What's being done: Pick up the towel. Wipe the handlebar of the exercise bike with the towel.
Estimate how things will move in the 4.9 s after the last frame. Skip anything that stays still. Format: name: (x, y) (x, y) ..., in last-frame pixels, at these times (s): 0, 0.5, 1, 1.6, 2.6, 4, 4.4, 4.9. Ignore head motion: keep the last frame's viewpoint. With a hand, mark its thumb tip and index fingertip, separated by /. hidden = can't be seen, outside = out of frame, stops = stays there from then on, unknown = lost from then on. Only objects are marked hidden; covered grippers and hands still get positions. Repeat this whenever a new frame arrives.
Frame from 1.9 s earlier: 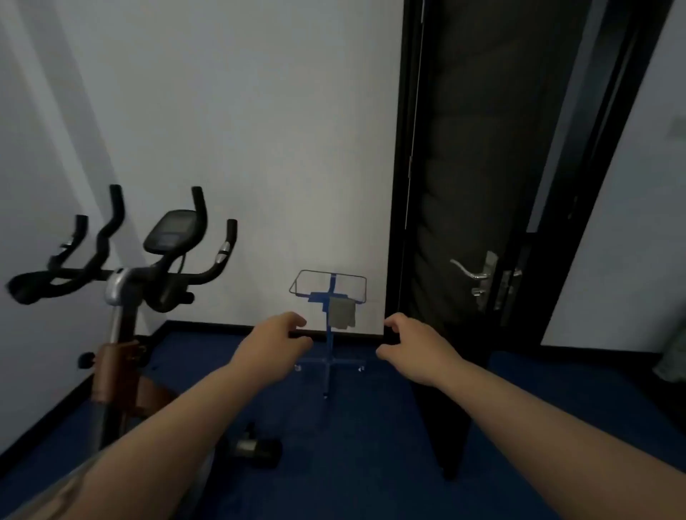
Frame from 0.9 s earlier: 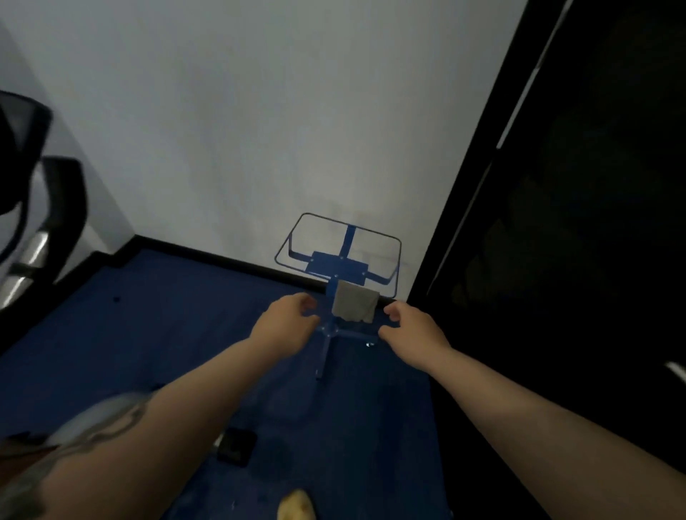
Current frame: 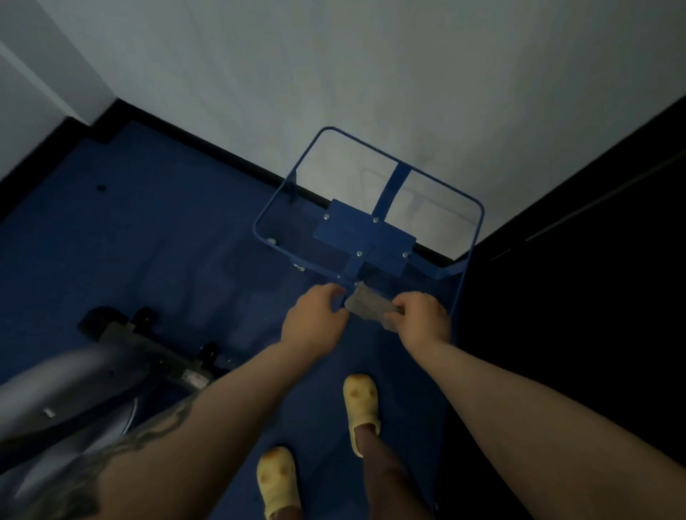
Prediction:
small gray towel: (373, 307) (360, 318) outside hidden hidden hidden outside hidden
left hand: (342, 308)/(346, 296) (265, 360)/(276, 329) outside unknown
right hand: (392, 310)/(395, 318) (372, 329)/(379, 337) outside unknown

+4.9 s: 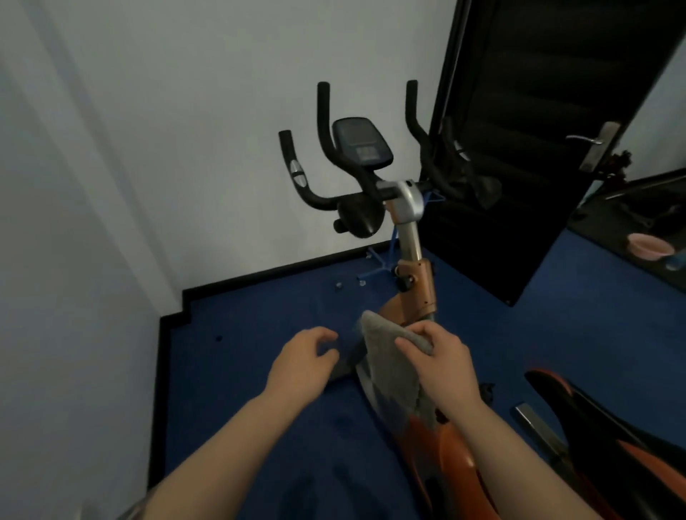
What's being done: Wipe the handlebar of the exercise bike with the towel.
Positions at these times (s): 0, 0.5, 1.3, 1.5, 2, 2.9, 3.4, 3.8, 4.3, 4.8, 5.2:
small gray towel: (392, 362) (388, 276) (372, 205) (367, 210) (361, 214) (359, 223) (362, 217) (358, 218) (347, 219) (385, 202) (374, 216)
left hand: (333, 347)/(338, 330) (334, 257)/(339, 240) (340, 205)/(349, 214) (340, 210)/(348, 210) (338, 211)/(348, 215) (338, 192)/(349, 194) (342, 201)/(350, 197) (340, 201)/(350, 196) (326, 190)/(344, 196) (350, 193)/(360, 192) (349, 191)/(364, 194)
right hand: (397, 338)/(399, 339) (393, 253)/(396, 255) (357, 208)/(358, 204) (355, 221)/(354, 210) (357, 224)/(350, 208) (361, 211)/(354, 194) (368, 222)/(362, 205) (366, 213)/(359, 194) (347, 218)/(342, 200) (391, 189)/(388, 174) (383, 199)/(379, 196)

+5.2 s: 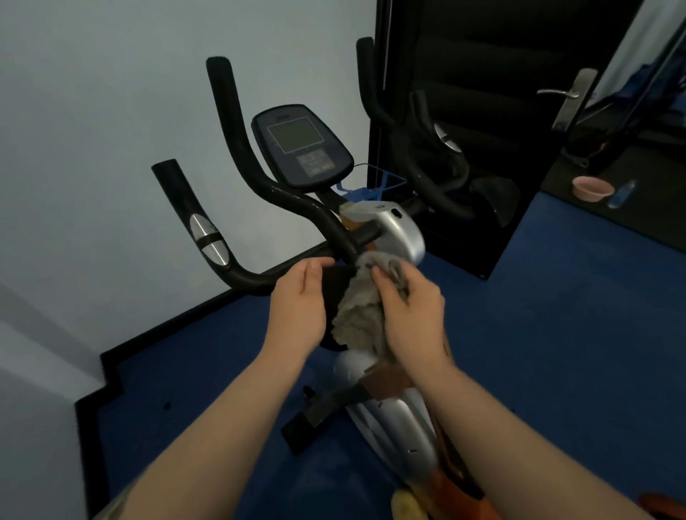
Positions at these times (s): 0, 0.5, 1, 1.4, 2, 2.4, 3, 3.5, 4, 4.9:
small gray towel: (367, 303) (349, 295) (345, 299) (356, 297) (315, 297) (308, 300) (362, 293) (389, 298) (361, 247) (362, 249)
left hand: (311, 258)/(337, 258) (274, 263)/(317, 265) (287, 281)/(317, 277) (294, 295)/(301, 281) (274, 292)/(290, 279) (278, 287)/(293, 275) (335, 256)/(348, 256) (330, 254)/(341, 266) (311, 258)/(313, 257) (309, 261)/(318, 251)
right hand: (375, 268)/(367, 264) (339, 262)/(324, 249) (336, 275)/(312, 261) (371, 300)/(348, 263) (308, 304)/(297, 269) (293, 308)/(293, 283) (364, 300)/(364, 269) (375, 269)/(372, 244) (359, 245)/(351, 227) (362, 261)/(352, 244)

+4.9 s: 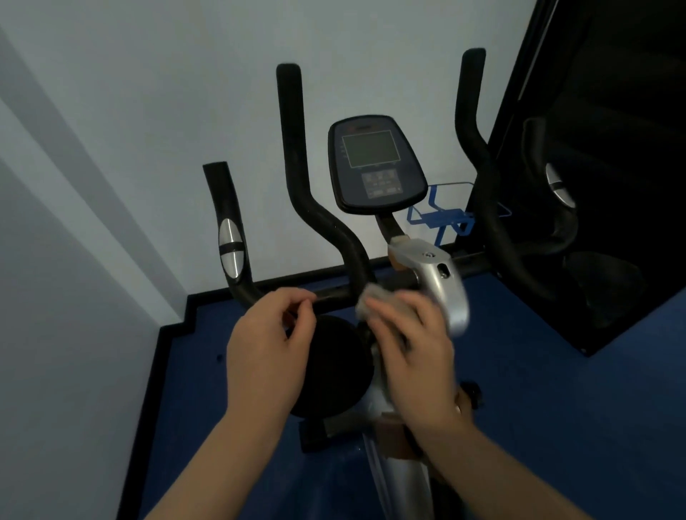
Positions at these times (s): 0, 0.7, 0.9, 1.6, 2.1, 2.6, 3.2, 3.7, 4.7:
small gray towel: (377, 306) (378, 354) (368, 280) (354, 254) (320, 214) (328, 224) (307, 188) (347, 222) (380, 314)
left hand: (308, 304)/(320, 296) (314, 304)/(327, 297) (315, 305)/(329, 298) (311, 302)/(321, 295) (267, 232)/(279, 226) (268, 164)/(275, 171) (269, 171)/(280, 182) (262, 175)/(275, 173) (321, 291)/(321, 313)
right hand: (373, 320)/(366, 297) (372, 348)/(366, 327) (366, 276)/(365, 260) (354, 255)/(346, 242) (318, 211)/(315, 203) (321, 233)/(316, 216) (300, 189)/(299, 175) (347, 225)/(344, 212) (382, 320)/(373, 299)

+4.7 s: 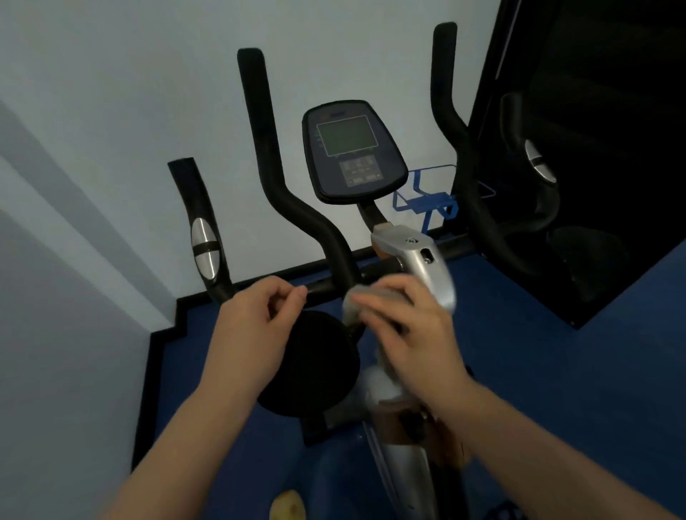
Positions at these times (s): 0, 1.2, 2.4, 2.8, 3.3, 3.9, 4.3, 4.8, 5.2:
small gray towel: (364, 305) (363, 289) (323, 262) (289, 289) (289, 290) (239, 302) (231, 279) (220, 253) (231, 235)
left hand: (302, 285)/(303, 308) (288, 292)/(293, 313) (248, 266)/(262, 260) (232, 282)/(244, 266) (199, 311)/(207, 292) (167, 329)/(173, 312) (182, 315)/(186, 296) (166, 293)/(173, 274) (191, 246)/(185, 221)
right hand: (367, 310)/(356, 289) (371, 302)/(363, 273) (323, 262)/(315, 248) (285, 290)/(278, 279) (285, 298)/(273, 281) (236, 316)/(237, 299) (209, 277)/(211, 262) (198, 252)/(211, 242) (209, 205)/(221, 207)

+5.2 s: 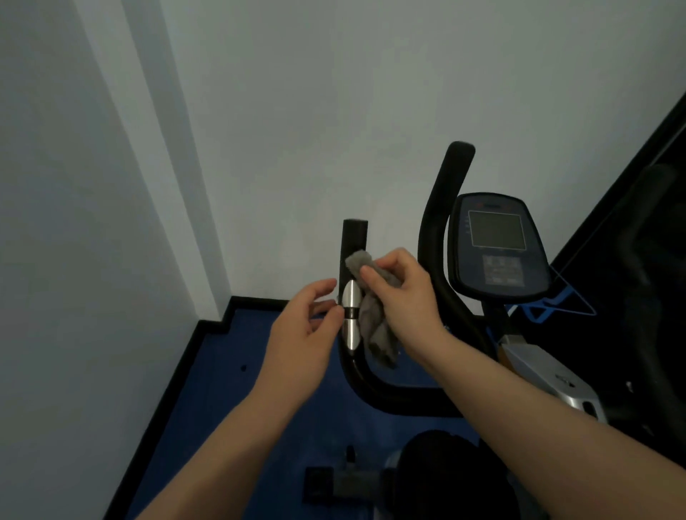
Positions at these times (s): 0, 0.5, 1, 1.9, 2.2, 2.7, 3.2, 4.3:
small gray towel: (375, 306) (362, 238) (350, 254) (339, 267) (335, 258) (330, 292) (352, 274) (409, 398)
left hand: (339, 307)/(342, 281) (334, 310)/(343, 287) (337, 323)/(346, 294) (296, 332)/(310, 317) (321, 329)/(335, 313) (305, 326)/(321, 317) (317, 304)/(333, 300) (335, 369)/(353, 347)
right hand: (363, 269)/(375, 275) (346, 240)/(360, 239) (341, 257)/(349, 252) (324, 262)/(322, 254) (330, 261)/(333, 257) (326, 322)/(328, 319) (345, 277)/(344, 259) (402, 419)/(399, 403)

